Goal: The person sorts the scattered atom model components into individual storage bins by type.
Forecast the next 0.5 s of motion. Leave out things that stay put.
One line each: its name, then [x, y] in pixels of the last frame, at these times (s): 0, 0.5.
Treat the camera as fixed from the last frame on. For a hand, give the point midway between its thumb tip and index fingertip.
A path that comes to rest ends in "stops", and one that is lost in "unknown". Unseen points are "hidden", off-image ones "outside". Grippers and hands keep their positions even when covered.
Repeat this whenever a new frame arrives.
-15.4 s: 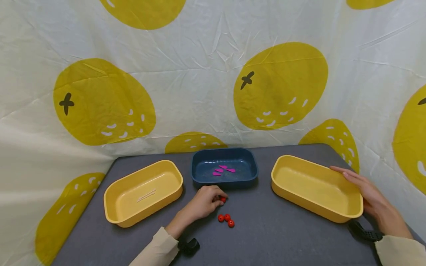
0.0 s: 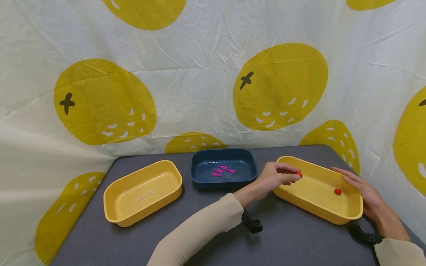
red atom model ball: [299, 175] [316, 177]
left hand: [306, 175] [324, 177]

